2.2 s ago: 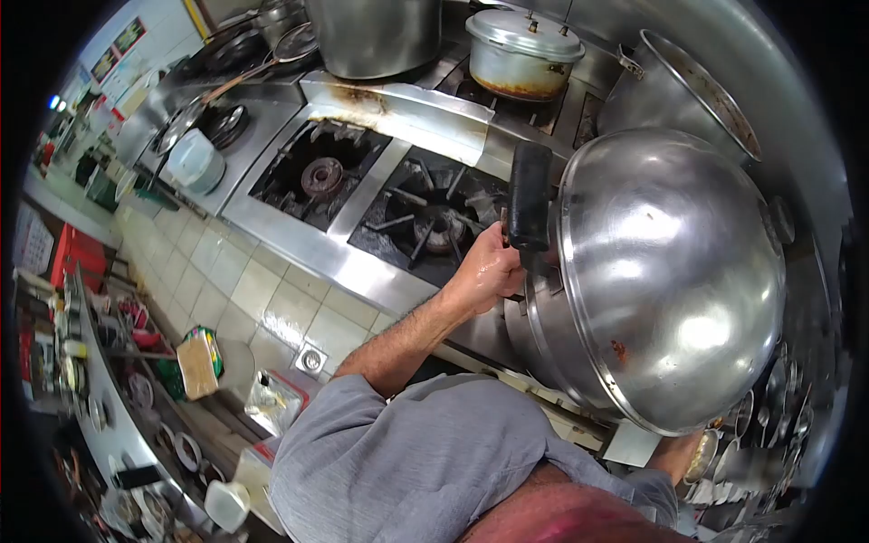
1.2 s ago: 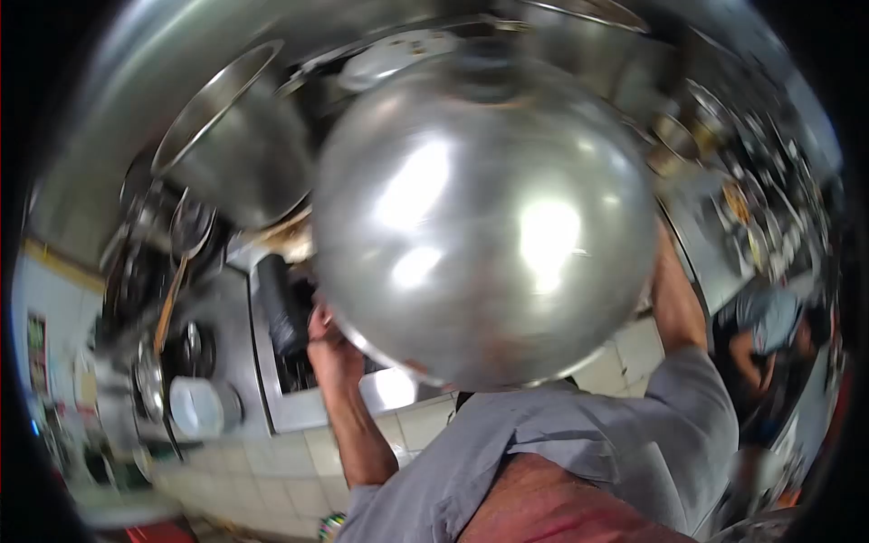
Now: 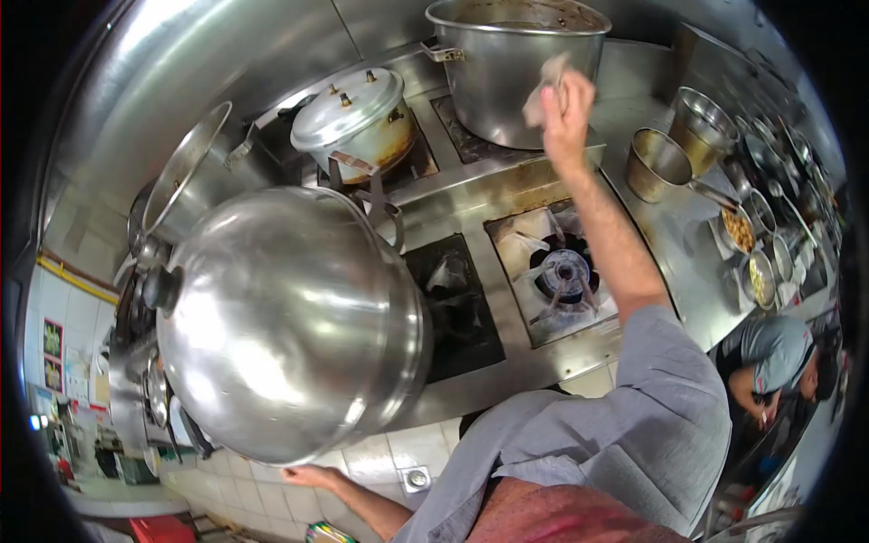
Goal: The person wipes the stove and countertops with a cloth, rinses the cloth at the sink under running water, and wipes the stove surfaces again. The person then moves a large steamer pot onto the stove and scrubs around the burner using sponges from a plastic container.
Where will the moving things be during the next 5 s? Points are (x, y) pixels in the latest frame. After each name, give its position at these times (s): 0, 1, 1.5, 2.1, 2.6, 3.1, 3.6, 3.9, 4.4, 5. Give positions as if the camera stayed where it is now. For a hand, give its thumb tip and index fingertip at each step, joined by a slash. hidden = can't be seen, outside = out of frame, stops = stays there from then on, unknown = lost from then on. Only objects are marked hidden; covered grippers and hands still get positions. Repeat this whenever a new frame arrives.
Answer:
beige cloth: (547, 90) (545, 59) (497, 119) (499, 123) (559, 148) (433, 464) (346, 513) (271, 461) (241, 432) (241, 432)
left hand: (283, 462)/(285, 459) (371, 451)/(370, 446) (379, 467)/(383, 467) (397, 476)/(395, 489) (424, 523)/(421, 529) (404, 499)/(405, 474) (309, 530)/(305, 521) (252, 478)/(240, 471) unknown
right hand: (541, 90)/(557, 73) (484, 31)/(479, 20) (506, 135)/(496, 123) (521, 125)/(510, 120) (563, 138)/(563, 127) (427, 508)/(410, 511) outside outside (189, 526)/(193, 526) (173, 530)/(173, 530)

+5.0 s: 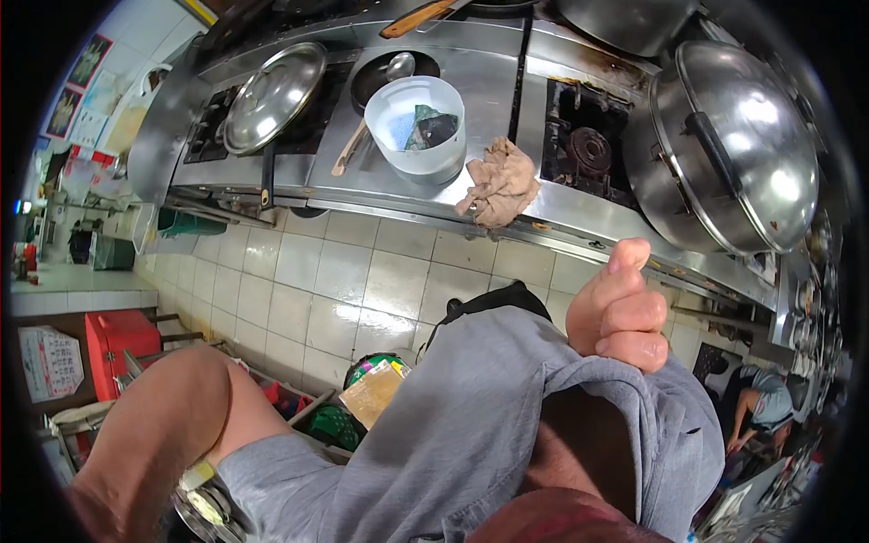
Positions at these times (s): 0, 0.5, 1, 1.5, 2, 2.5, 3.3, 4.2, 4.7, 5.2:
translucent white plastic container: (417, 129) (417, 129) (417, 129) (417, 129) (417, 129) (417, 129) (417, 129) (419, 125) (461, 171) (679, 303)
right hand: (570, 351)/(597, 345) (579, 327)/(593, 330) (631, 308)/(618, 339) (652, 281)/(637, 320) (555, 348)/(562, 378) (532, 361)/(550, 327) (726, 497)/(730, 528) (473, 124)/(475, 128) (516, 206)/(475, 201) (685, 335)/(666, 314)

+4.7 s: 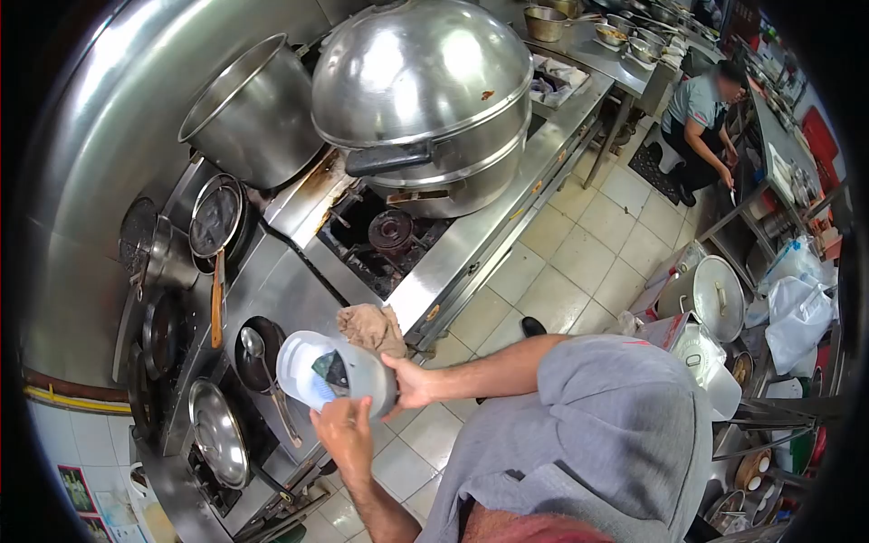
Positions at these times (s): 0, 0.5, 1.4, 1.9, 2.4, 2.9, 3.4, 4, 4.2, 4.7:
translucent white plastic container: (334, 376) (548, 219) (549, 90) (556, 81) (554, 92) (554, 85) stops
blue-green scouring pad: (327, 367) (327, 367) (550, 127) (543, 106) (535, 87) (528, 70) (460, 54) (468, 88) (495, 59) (575, 43)
left hand: (365, 399)/(354, 410) (589, 260)/(581, 263) (578, 114)/(574, 115) (583, 96)/(573, 94) (574, 99)/(564, 103) (571, 93)/(559, 91) (565, 87)/(556, 87) (564, 88)/(555, 93) (564, 88)/(555, 93) (560, 86)/(555, 83)
right hand: (383, 349)/(366, 374) (582, 223)/(553, 237) (560, 92)/(549, 92) (562, 108)/(553, 108) (561, 112)/(554, 120) (544, 48)/(528, 46) (481, 40)/(471, 36) (489, 61)/(482, 61) (506, 54)/(499, 57) (572, 60)/(565, 59)

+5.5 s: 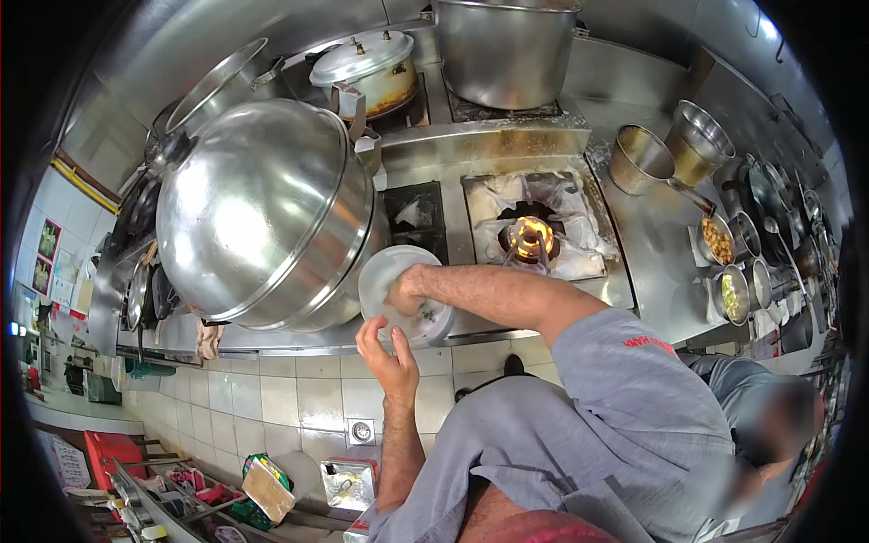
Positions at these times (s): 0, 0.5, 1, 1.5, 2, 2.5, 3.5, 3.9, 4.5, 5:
translucent white plastic container: (406, 295) (412, 295) (416, 289) (420, 290) (421, 291) (428, 288) (407, 297) stops
blue-green scouring pad: (506, 243) (405, 249) (497, 129) (489, 160) (593, 235) (578, 179) (533, 299) (528, 316) (535, 298) (409, 256)
left hand: (396, 329)/(381, 318) (397, 325)/(383, 315) (393, 328)/(380, 314) (396, 326)/(381, 314) (399, 326)/(385, 311) (405, 318)/(396, 309) (402, 300)/(399, 296) (402, 295)/(398, 291) (408, 326)/(407, 308) (401, 307)/(410, 289)
right hand: (413, 313)/(399, 308) (427, 242)/(398, 227) (509, 137)/(499, 130) (504, 159)/(502, 154) (600, 226)/(595, 220) (588, 183)/(581, 176) (545, 302)/(548, 290) (541, 314)/(543, 303) (538, 290)/(533, 285) (414, 262)/(415, 244)

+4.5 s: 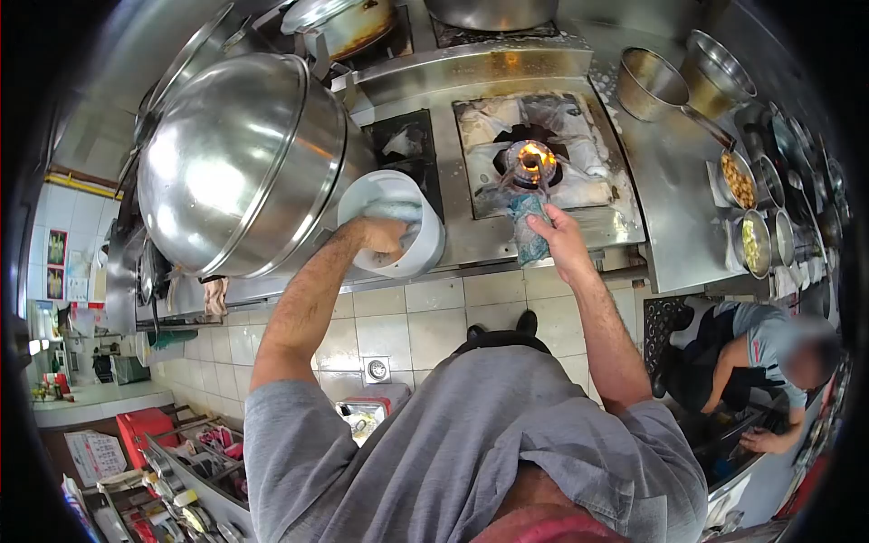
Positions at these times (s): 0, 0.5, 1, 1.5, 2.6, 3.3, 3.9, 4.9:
blue-green scouring pad: (530, 225) (385, 185) (391, 228) stops
blue and black sponge: hidden hidden hidden (429, 197) hidden (620, 171) hidden hidden
left hand: (393, 259)/(395, 240) (379, 239)/(387, 220) (363, 232)/(358, 223) (389, 221)/(379, 208) (397, 209)/(387, 215) (395, 208)/(388, 216) (395, 207)/(388, 215) (397, 215)/(390, 218)
right hand: (528, 216)/(524, 210) (381, 190)/(384, 171) (377, 195)/(376, 173) (452, 196)/(443, 180) (607, 144)/(598, 132) (626, 180)/(607, 157) (626, 185)/(610, 163) (610, 146)/(592, 126)

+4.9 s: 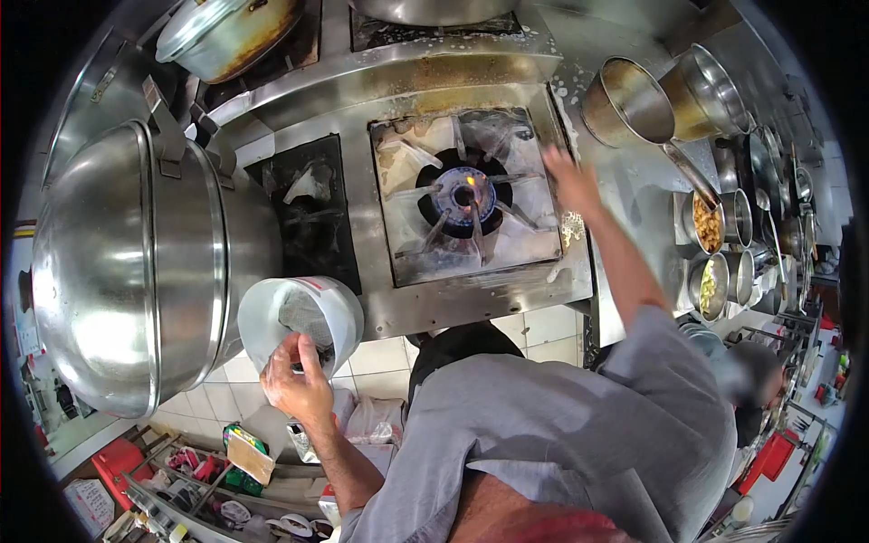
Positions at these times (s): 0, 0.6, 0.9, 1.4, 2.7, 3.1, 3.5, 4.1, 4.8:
blue and black sponge: hidden hidden hidden (576, 264) hidden (539, 95) (556, 159) (572, 271) hidden
right hand: (566, 184)/(546, 156) (560, 165)/(545, 143) (576, 204)/(556, 174) (587, 278)/(570, 245) (584, 263)/(563, 230) (543, 110)/(534, 99) (587, 265)/(568, 234) (586, 281)/(566, 248) (579, 256)/(567, 224)

